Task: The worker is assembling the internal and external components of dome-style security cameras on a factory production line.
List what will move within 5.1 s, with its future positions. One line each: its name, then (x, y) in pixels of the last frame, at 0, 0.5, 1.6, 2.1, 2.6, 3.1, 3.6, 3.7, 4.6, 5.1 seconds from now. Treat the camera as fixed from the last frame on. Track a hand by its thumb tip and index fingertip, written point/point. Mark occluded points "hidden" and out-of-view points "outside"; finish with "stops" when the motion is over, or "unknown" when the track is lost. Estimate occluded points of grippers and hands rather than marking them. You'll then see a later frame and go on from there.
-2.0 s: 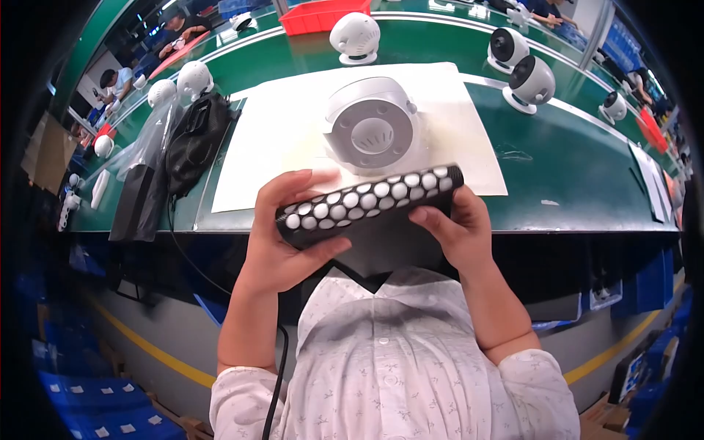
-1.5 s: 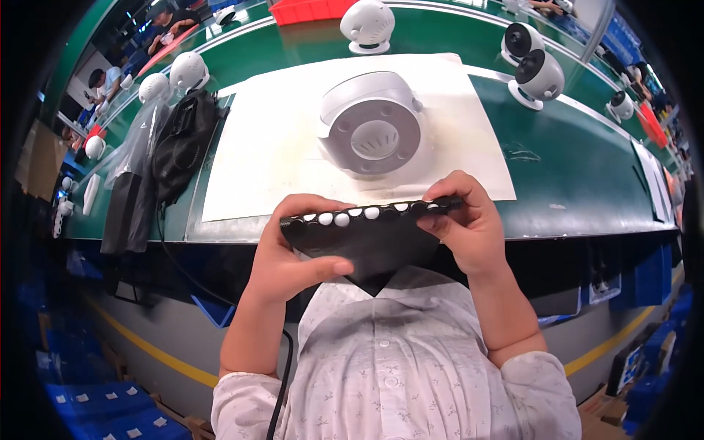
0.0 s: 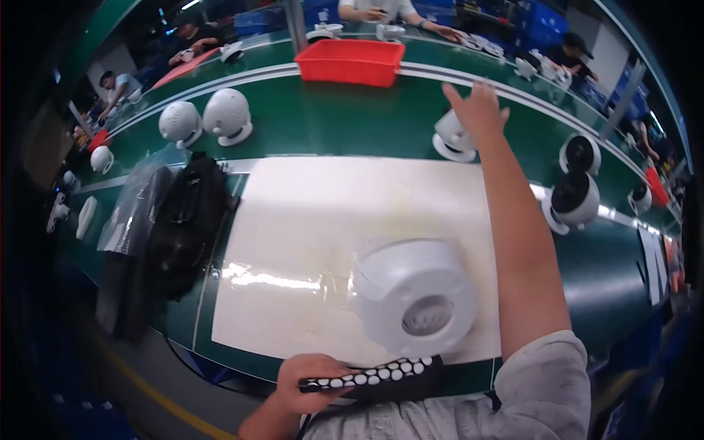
black sheet of adhesive pads: (380, 379) (375, 378) (361, 376) (374, 376) (370, 373) (367, 386) (398, 362) (399, 362) (408, 353) (410, 350)
white dome camera: (416, 297) (416, 297) (416, 297) (416, 297) (416, 297) (416, 297) (401, 286) (402, 285) (403, 277) (400, 276)
white dome camera: (455, 134) (465, 133) (542, 226) (557, 245) stops
small black round pad: hidden hidden hidden hidden hidden hidden (446, 220) (445, 223) (451, 206) (416, 253)
small black round pad: hidden hidden hidden hidden hidden (459, 343) (486, 180) (487, 177) (497, 206) (428, 185)
left hand: (347, 385)/(347, 372) (349, 387)/(342, 374) (333, 380)/(324, 368) (343, 387)/(330, 377) (342, 374)/(336, 368) (346, 383)/(337, 373) (374, 363)/(365, 355) (376, 364)/(367, 355) (383, 365)/(380, 350) (386, 358)/(379, 350)
right hand: (451, 95)/(477, 85) (471, 107)/(482, 97) (574, 215)/(568, 187) (439, 389)/(454, 338) (429, 361)/(438, 353) (409, 380)/(447, 362) (457, 260)/(498, 175) (458, 260)/(497, 174) (463, 266)/(485, 203) (418, 264)/(432, 182)

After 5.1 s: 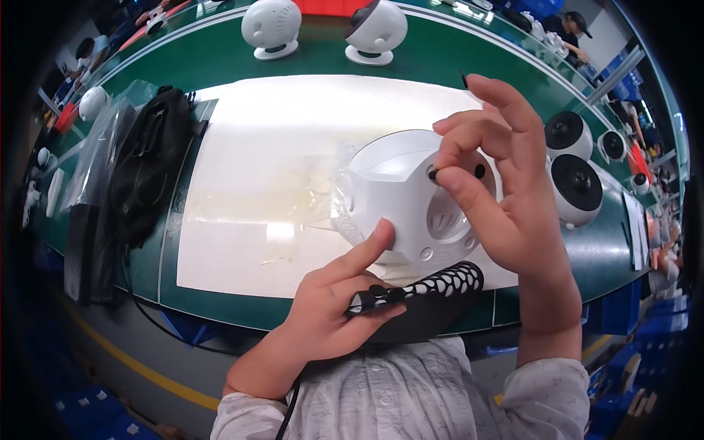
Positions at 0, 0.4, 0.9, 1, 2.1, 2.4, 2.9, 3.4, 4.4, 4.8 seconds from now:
black sheet of adhesive pads: (424, 297) (423, 296) (422, 291) (416, 294) (419, 284) (415, 283) (415, 277) (409, 290) (394, 293) (392, 287)
white dome camera: (416, 200) (408, 197) (422, 206) (417, 203) (439, 193) (436, 188) (486, 165) (541, 76) (588, 112) (588, 112)
white dome camera: (376, 31) (376, 31) (376, 31) (376, 31) (376, 31) (376, 31) (376, 31) (376, 31) (491, 53) (514, 34)
small black round pad: (480, 170) (480, 170) (480, 170) (480, 170) (480, 170) (480, 170) (487, 133) hidden hidden hidden
small black round pad: (433, 174) (435, 171) (425, 149) (425, 149) (425, 149) (425, 149) (419, 140) hidden hidden hidden
small black round pad: (464, 80) (475, 72) (462, 202) (435, 232) (424, 229) (424, 229) (433, 221) hidden hidden hidden
left hand: (394, 308)/(385, 298) (394, 306)/(387, 293) (395, 294)/(395, 273) (397, 290)/(394, 270) (391, 279)/(387, 263) (396, 276)/(388, 262) (380, 286)/(370, 270) (372, 311)/(370, 288) (358, 317)/(354, 292) (355, 308)/(351, 287)
right hand: (448, 180)/(469, 78) (453, 177)/(474, 77) (465, 216)/(465, 195) (447, 234)/(446, 228) (476, 221)/(479, 215) (474, 237)/(471, 219) (474, 195)/(466, 169) (515, 101)/(518, 93) (481, 80)/(482, 75) (494, 59)/(502, 54)

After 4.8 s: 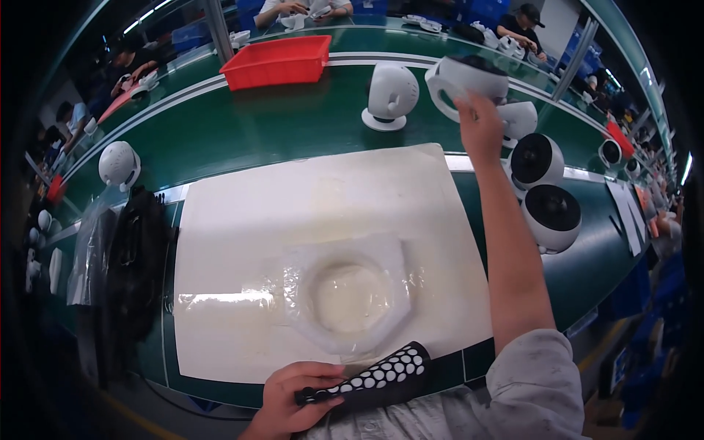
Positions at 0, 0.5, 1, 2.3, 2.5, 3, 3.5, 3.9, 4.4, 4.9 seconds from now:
black sheet of adhesive pads: (372, 379) (372, 378) (370, 384) (349, 380) (330, 386) (311, 418) (305, 415) (300, 411) (310, 416) (347, 384)
white dome camera: (468, 86) (326, 276) (329, 306) stops
white dome camera: (392, 95) (392, 95) (419, 95) (401, 96) (454, 166) stops
left hand: (339, 401)/(332, 385) (340, 396)/(333, 380) (337, 409)/(333, 390) (313, 397)/(307, 374) (299, 407)/(284, 392) (288, 428)/(258, 400) (290, 413)/(270, 406) (291, 408)/(267, 397) (306, 406)/(288, 406) (329, 391)/(309, 392)
right hand: (457, 100)/(465, 92) (365, 250)/(349, 225) (391, 134)/(397, 135) (405, 139)/(402, 133) (438, 260)/(428, 237) (352, 410)/(332, 399) (377, 401)/(351, 380) (369, 388)/(364, 395) (364, 403)/outside (367, 273)/(403, 190)

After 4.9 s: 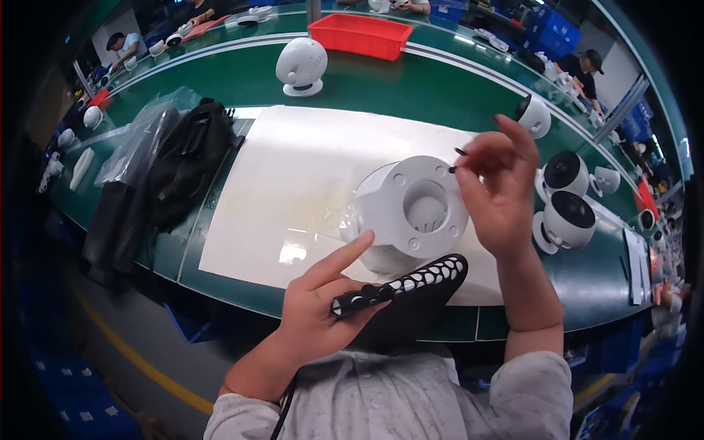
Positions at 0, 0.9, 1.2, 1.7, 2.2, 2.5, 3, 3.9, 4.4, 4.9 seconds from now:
black sheet of adhesive pads: (405, 295) (413, 305) (421, 301) (412, 311) (413, 301) (412, 303) (409, 304) (421, 297) stops
white dome camera: (411, 207) (408, 212) (407, 213) (405, 214) (408, 213) (408, 215) (413, 215) (418, 214) (418, 216) (486, 155)
left hand: (381, 303)/(366, 297) (388, 312)/(376, 304) (388, 313)/(389, 302) (387, 316)/(390, 301) (393, 304)/(392, 290) (395, 306)/(397, 291) (393, 305)/(398, 288) (391, 305)/(399, 290) (387, 308)/(396, 295) (385, 323)/(393, 302)
right hand: (459, 181)/(509, 117) (460, 225)/(457, 182) (453, 194)/(491, 127) (448, 235)/(425, 201) (442, 260)/(439, 254) (442, 266)/(441, 249) (426, 307)/(439, 279) (469, 245)/(469, 239) (473, 261)/(474, 248) (504, 180)/(507, 170)

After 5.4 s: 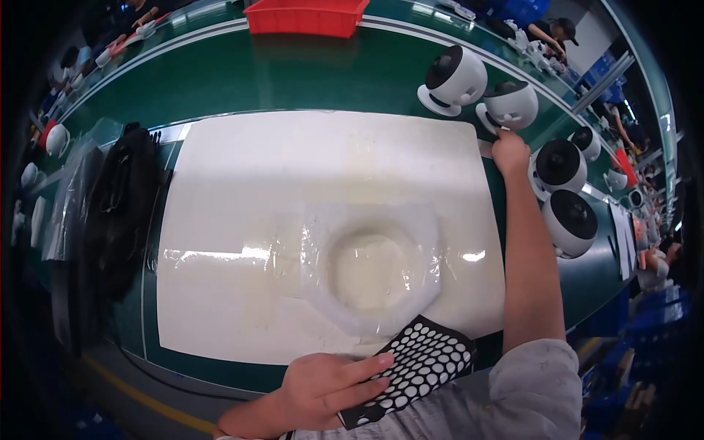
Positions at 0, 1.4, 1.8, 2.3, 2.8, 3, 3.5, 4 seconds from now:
black sheet of adhesive pads: (412, 368) (392, 375) (374, 382) (387, 388) (405, 392) (405, 391) (414, 350) (416, 342)
white dome camera: (509, 107) (608, 258) stops
white dome camera: (453, 80) (453, 80) (453, 80) (453, 80) (453, 80) (453, 80) (388, 202) (387, 218)
left hand: (369, 399)/(381, 384) (374, 365)/(380, 352) (378, 373)/(375, 366) (382, 381)/(381, 371) (377, 387)/(403, 375) (382, 389)/(395, 377) (371, 359)/(393, 350) (362, 358)/(387, 348)
right hand: (500, 135)/(498, 129) (433, 360)/(431, 344) (406, 390)/(409, 404) (415, 401)/(426, 432) (427, 415)/(469, 352) (424, 408)/(424, 386) (480, 257)/(575, 158) (456, 269)/(469, 237)

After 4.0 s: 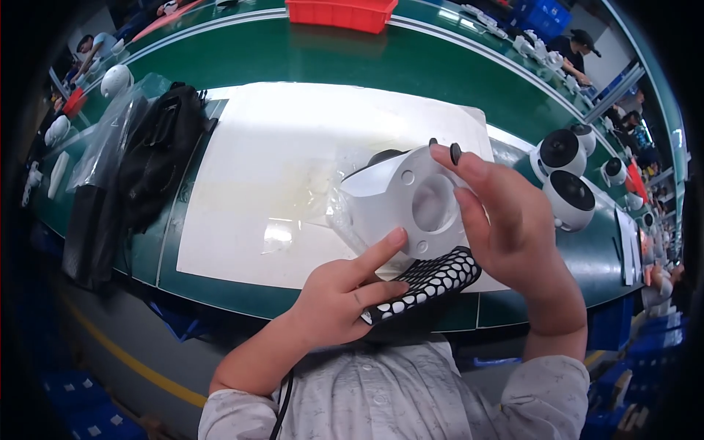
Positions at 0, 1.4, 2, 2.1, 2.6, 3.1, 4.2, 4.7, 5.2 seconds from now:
black sheet of adhesive pads: (427, 286) (413, 290) (409, 294) (408, 292) (392, 295) (414, 287) (401, 308) (392, 295) (402, 309)
white dome camera: (569, 200) (569, 200) (569, 200) (569, 200) (569, 200) (569, 200) (569, 200) (570, 204) (463, 195)
white dome camera: (405, 200) (405, 221) (409, 226) (407, 228) (426, 248) (447, 235) (479, 68) (508, 78) (508, 78)
left hand: (374, 301)/(400, 287) (381, 295)/(395, 282) (377, 290)/(397, 276) (377, 288)/(398, 275) (379, 290)/(401, 269) (378, 289)/(396, 274) (352, 331)/(363, 310) (354, 314)/(356, 299) (365, 318)/(372, 307)
right hand: (465, 197)/(469, 135) (435, 268)/(438, 254) (433, 258)/(438, 241) (425, 286)/(441, 243) (400, 307)/(402, 297) (473, 234)/(475, 226) (454, 99)/(457, 100) (525, 229)/(539, 213) (509, 172)/(498, 151)

